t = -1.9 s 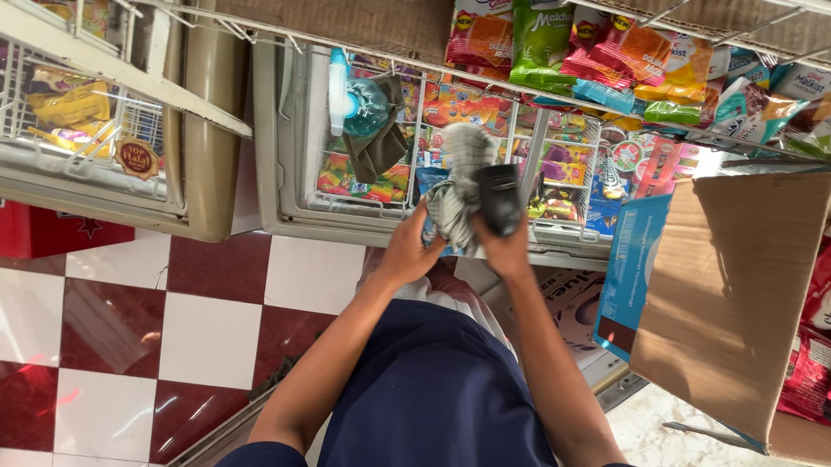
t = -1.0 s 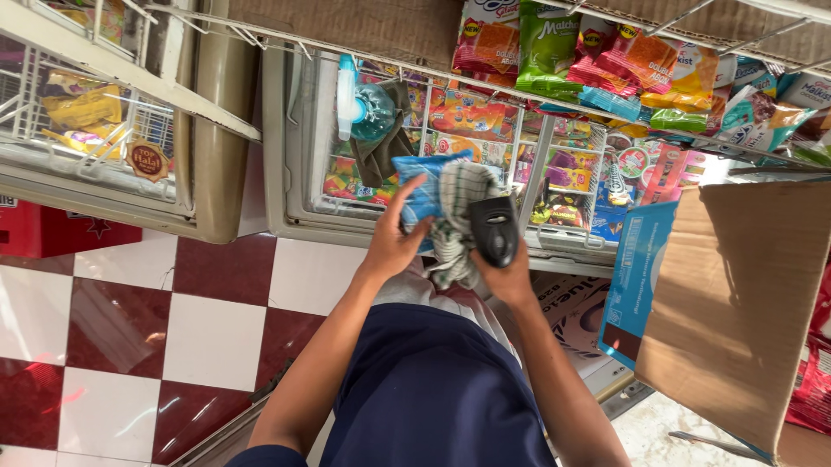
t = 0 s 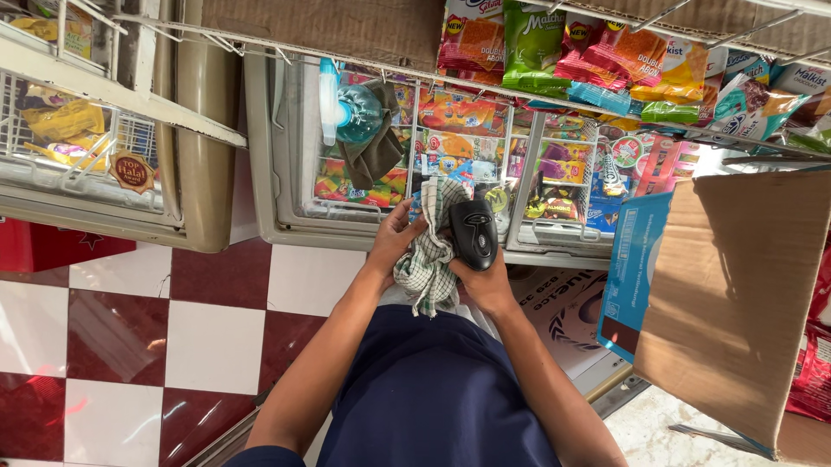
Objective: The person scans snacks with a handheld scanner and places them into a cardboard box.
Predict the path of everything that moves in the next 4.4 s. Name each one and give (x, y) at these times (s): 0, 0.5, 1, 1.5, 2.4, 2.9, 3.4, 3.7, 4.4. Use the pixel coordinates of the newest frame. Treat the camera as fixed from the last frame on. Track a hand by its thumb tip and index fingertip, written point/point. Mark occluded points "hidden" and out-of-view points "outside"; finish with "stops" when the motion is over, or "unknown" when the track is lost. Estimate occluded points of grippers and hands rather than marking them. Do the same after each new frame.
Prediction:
black handheld barcode scanner: (474, 233) (508, 219) (489, 224) (523, 187) (586, 265) outside hidden hidden hidden
checkered cloth: (430, 250) (458, 253) (446, 252) (471, 203) (472, 213) (472, 220) stops
blue Oops chips bag: (419, 214) (428, 214) (420, 215) (402, 212) (506, 212) outside hidden hidden hidden
left hand: (424, 217)/(425, 199) (404, 211)/(417, 201) (425, 234)/(424, 222) (402, 232)/(399, 213) (477, 236)/(495, 209) outside unknown
right hand: (450, 264)/(448, 235) (479, 244)/(486, 219) (467, 253)/(469, 232) (493, 201)/(504, 194) (522, 247)/(565, 233) (747, 326)/outside unknown

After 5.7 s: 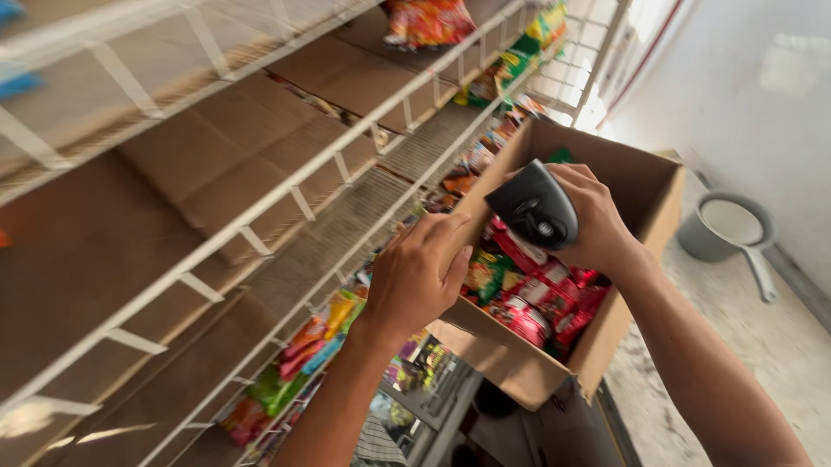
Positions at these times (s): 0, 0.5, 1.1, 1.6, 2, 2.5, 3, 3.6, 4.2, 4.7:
black handheld barcode scanner: (534, 206) (613, 193) (584, 201) (574, 210) (556, 238) (538, 284) (560, 255) (499, 393) (366, 455) (398, 448)
red Chocolatos Pillow packet: hidden (576, 226) (576, 226) (576, 226) (576, 226) (581, 241) (576, 193) (445, 350) outside outside
red Chocolatos Pillow packet: (512, 249) (512, 249) (515, 223) (511, 225) (516, 219) (521, 237) (509, 218) (389, 395) outside outside
red Chocolatos Pillow packet: hidden hidden hidden hidden hidden hidden hidden hidden (293, 460) outside
left hand: (465, 246)/(461, 211) (519, 261)/(517, 221) (553, 247)/(530, 215) (540, 246)/(517, 236) (530, 241)/(525, 243) (524, 245)/(507, 250) (503, 238)/(488, 250) (390, 426)/(396, 442) outside outside
right hand: (526, 232)/(516, 184) (583, 216)/(587, 205) (569, 225)/(569, 220) (564, 235)/(575, 220) (567, 261)/(556, 235) (577, 286)/(569, 274) (578, 278)/(552, 217) (493, 422)/(468, 382) outside outside/(389, 456)

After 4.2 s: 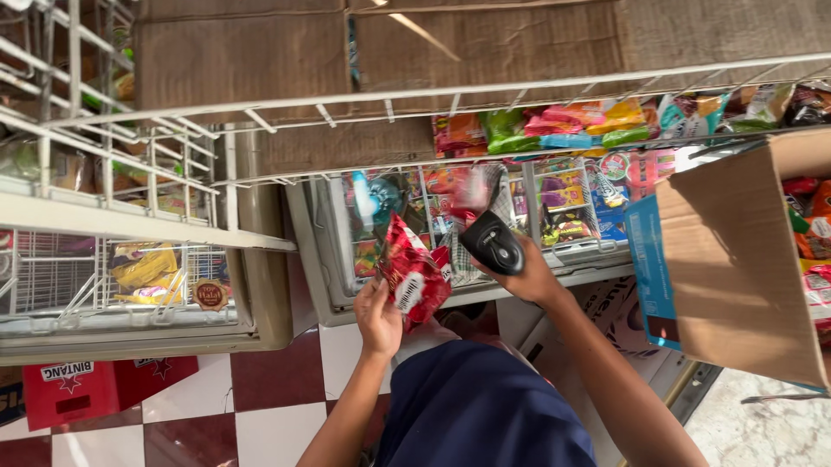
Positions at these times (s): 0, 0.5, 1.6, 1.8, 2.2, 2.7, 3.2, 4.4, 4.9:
black handheld barcode scanner: (492, 244) (497, 261) (557, 248) (547, 249) (502, 252) (489, 251) (475, 257) (491, 256) (508, 254)
red Chocolatos Pillow packet: (419, 285) (457, 283) (501, 243) (489, 250) (437, 267) (437, 250) (412, 262) (422, 255) (435, 247)
red Chocolatos Pillow packet: (401, 256) (418, 250) (425, 225) (432, 222) stops
red Chocolatos Pillow packet: (475, 192) (452, 180) stops
left hand: (383, 284)/(389, 289) (400, 261)/(406, 257) (435, 249)/(436, 248) (436, 261)/(440, 254) (429, 273)/(429, 258) (421, 276)/(401, 250) (402, 264)/(413, 256) (429, 289)/(391, 247) (425, 291)/(418, 268)
right hand: (475, 267)/(480, 250) (474, 288)/(481, 259) (522, 260)/(537, 252) (513, 264)/(527, 255) (474, 275)/(482, 261) (452, 277)/(460, 260) (445, 272)/(448, 259) (457, 285)/(468, 266) (466, 275)/(484, 261)

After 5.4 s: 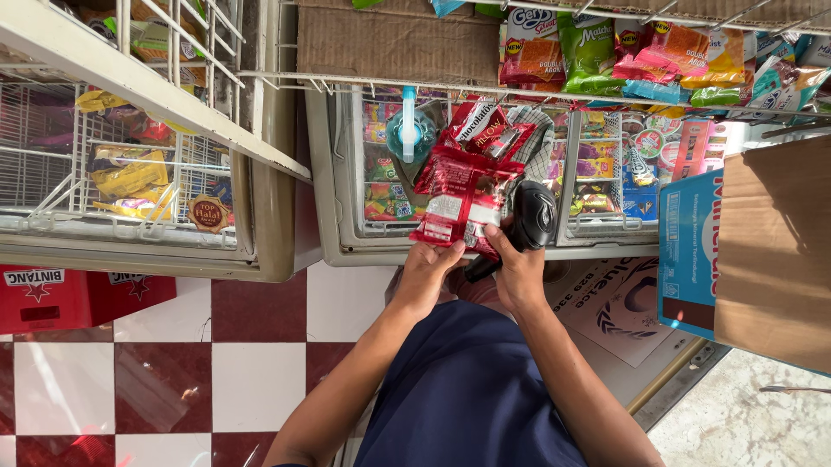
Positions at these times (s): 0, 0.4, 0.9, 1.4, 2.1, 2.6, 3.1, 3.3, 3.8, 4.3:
black handheld barcode scanner: (530, 217) (521, 218) (512, 217) (461, 255) (526, 215) (673, 225) outside outside outside outside
red Chocolatos Pillow packet: (464, 198) (448, 200) (439, 197) (389, 185) (416, 203) (632, 179) outside outside outside hidden
left hand: (457, 243)/(465, 242) (451, 239)/(444, 215) (444, 234)/(445, 227) (408, 215)/(411, 217) (435, 227)/(406, 200) (543, 230)/(555, 207) (723, 211)/(734, 150) outside outside outside
right hand: (489, 228)/(504, 218) (472, 240)/(489, 221) (467, 240)/(480, 222) (439, 280)/(440, 268) (489, 233)/(493, 222) (610, 219)/(632, 182) (814, 230)/(827, 227) outside outside outside

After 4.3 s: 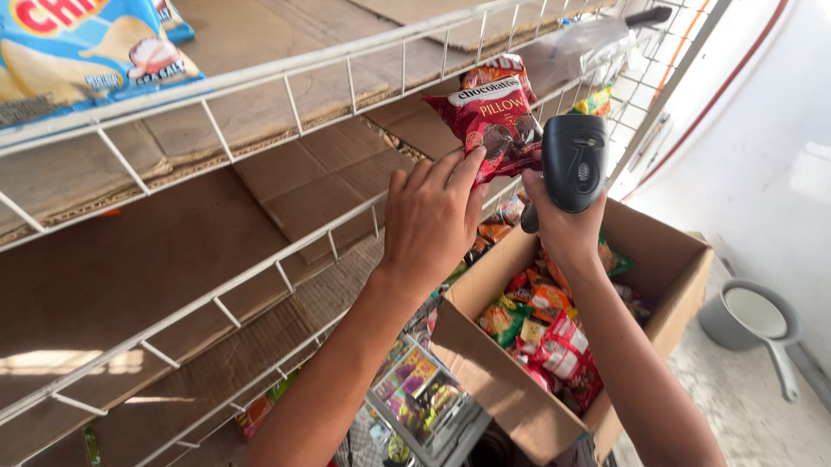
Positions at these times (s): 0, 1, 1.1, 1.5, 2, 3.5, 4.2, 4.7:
black handheld barcode scanner: (574, 162) (510, 124) (508, 137) (503, 273) outside outside (391, 444) (403, 441)
red Chocolatos Pillow packet: (490, 121) (458, 103) (455, 111) (455, 111) hidden hidden hidden hidden
left hand: (487, 192)/(482, 152) (479, 169)/(446, 172) (472, 167)/(447, 151) (465, 298)/(458, 255) outside outside outside outside
right hand: (527, 175)/(540, 156) (484, 143)/(500, 112) (482, 155)/(495, 125) (469, 305)/(469, 275) outside outside outside/(381, 463) outside/(392, 453)

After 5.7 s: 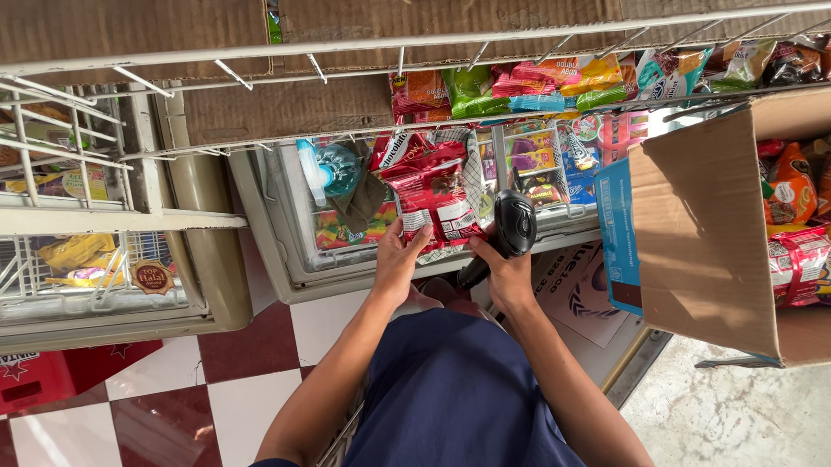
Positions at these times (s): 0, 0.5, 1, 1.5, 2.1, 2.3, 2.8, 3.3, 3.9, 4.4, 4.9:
black handheld barcode scanner: (513, 223) (519, 217) (511, 215) (503, 216) (551, 222) (566, 215) (574, 205) (558, 222) (595, 214) (748, 215) outside
red Chocolatos Pillow packet: (434, 198) (438, 208) (434, 236) (459, 246) (518, 242) (539, 237) (556, 234) (551, 185) (560, 180) (674, 200) outside
left hand: (428, 225)/(428, 216) (435, 233)/(376, 190) (432, 232)/(422, 227) (469, 264)/(461, 214) (516, 242)/(498, 222) (544, 255)/(526, 225) (547, 253)/(548, 192) (532, 227)/(535, 166) (527, 214)/(541, 160) (601, 210)/(654, 204) outside
right hand: (474, 242)/(486, 231) (481, 233)/(489, 230) (474, 236)/(480, 230) (477, 243)/(479, 233) (522, 228)/(537, 223) (534, 226)/(547, 223) (544, 216)/(557, 208) (528, 234)/(528, 231) (564, 210)/(568, 205) (700, 215)/(704, 187) outside

